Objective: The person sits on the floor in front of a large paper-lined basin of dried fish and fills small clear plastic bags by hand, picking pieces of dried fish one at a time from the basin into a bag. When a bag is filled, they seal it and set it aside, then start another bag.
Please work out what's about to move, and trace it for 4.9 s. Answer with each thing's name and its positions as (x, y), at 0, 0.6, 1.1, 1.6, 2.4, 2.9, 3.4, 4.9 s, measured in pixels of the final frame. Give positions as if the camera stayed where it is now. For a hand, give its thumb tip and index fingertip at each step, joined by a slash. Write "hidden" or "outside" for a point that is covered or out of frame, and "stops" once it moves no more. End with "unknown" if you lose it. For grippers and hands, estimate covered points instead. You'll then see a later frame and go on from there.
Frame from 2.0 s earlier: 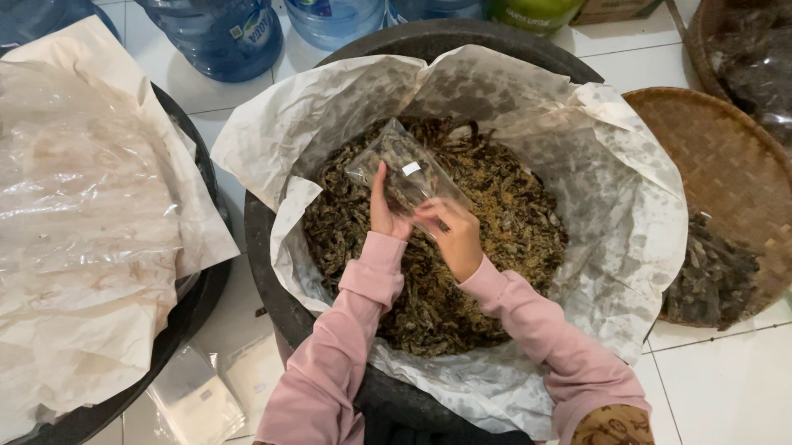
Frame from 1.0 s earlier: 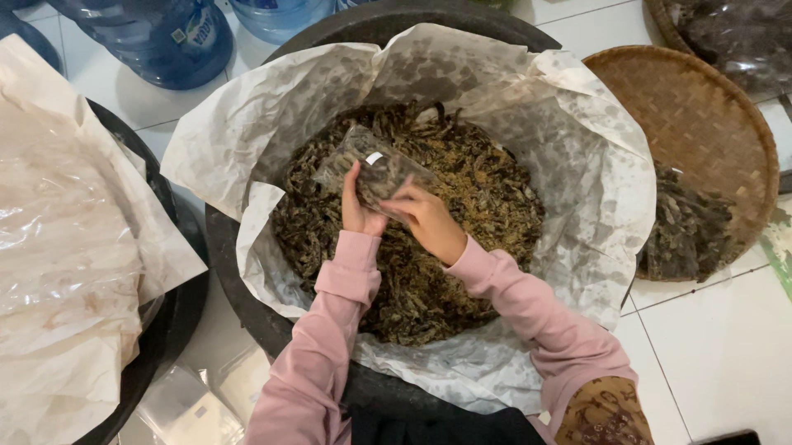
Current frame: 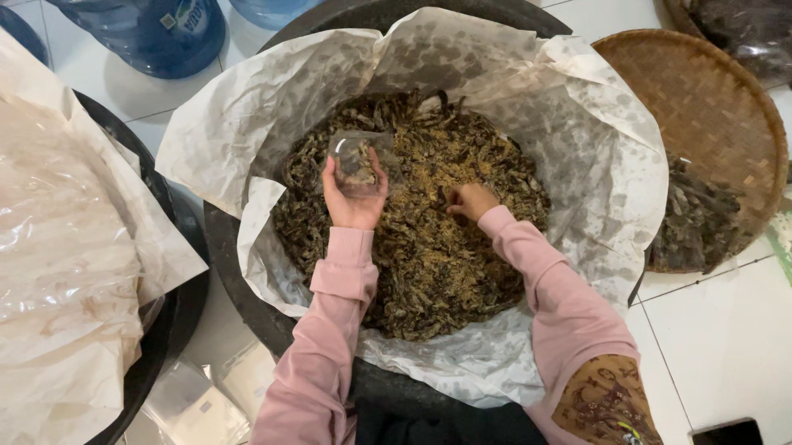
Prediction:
clear plastic bag with white label: (360, 162) (331, 157) (346, 160) (351, 156) (350, 147) (366, 144) (382, 145) (355, 150)
dried fish piece: hidden hidden hidden hidden (426, 83) (405, 154) (402, 166) hidden
left hand: (328, 158)/(344, 148) (301, 161)/(317, 147) (314, 159)/(330, 146) (320, 155)/(332, 147) (327, 152)/(343, 141) (352, 155)/(363, 145) (368, 158)/(382, 147) (327, 155)/(343, 146)
right hand: (445, 211)/(449, 201) (442, 214)/(450, 204) (423, 116)/(422, 110) (409, 84)/(410, 66) (433, 71)/(437, 62) (421, 155)/(424, 144) (420, 161)/(424, 152) (454, 97)/(457, 93)

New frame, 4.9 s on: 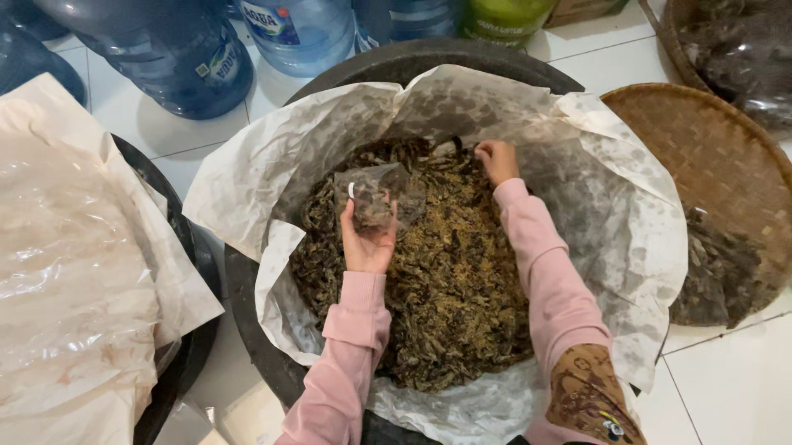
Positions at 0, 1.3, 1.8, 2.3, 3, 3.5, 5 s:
clear plastic bag with white label: (375, 198) (383, 194) (394, 195) (385, 192) (380, 195) (382, 192) (373, 190)
dried fish piece: (471, 152) (434, 189) hidden hidden hidden hidden hidden
left hand: (348, 203)/(363, 193) (364, 202)/(375, 192) (376, 202)/(387, 195) (358, 201)/(371, 192) (355, 204)/(369, 196) (354, 203)/(369, 195) (349, 200)/(367, 188)
right hand: (471, 146)/(473, 142) (452, 201)/(456, 189) (432, 191)/(420, 172) (447, 161)/(442, 157) (419, 166)/(417, 157) (440, 150)/(448, 148) (440, 178)/(436, 171)

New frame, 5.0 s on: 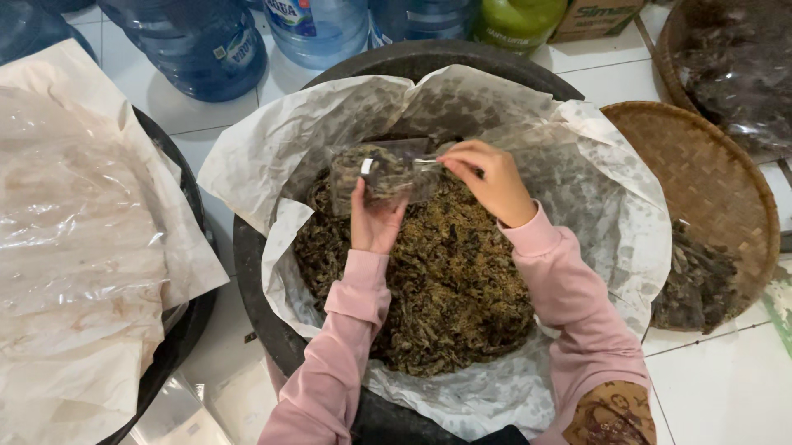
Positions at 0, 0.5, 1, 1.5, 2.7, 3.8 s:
clear plastic bag with white label: (382, 174) (373, 171) (379, 174) (373, 170) (403, 179) (775, 185)
long dried fish piece: hidden hidden hidden (445, 143) (434, 166) hidden
left hand: (360, 182)/(376, 172) (349, 181)/(366, 171) (357, 181)/(374, 175) (353, 182)/(367, 174) (386, 189)/(401, 182) (488, 247)/(501, 249)
right hand: (450, 163)/(446, 156) (447, 161)/(448, 156) (420, 153)/(422, 151) (475, 138)/(480, 130) (455, 170)/(460, 162) outside

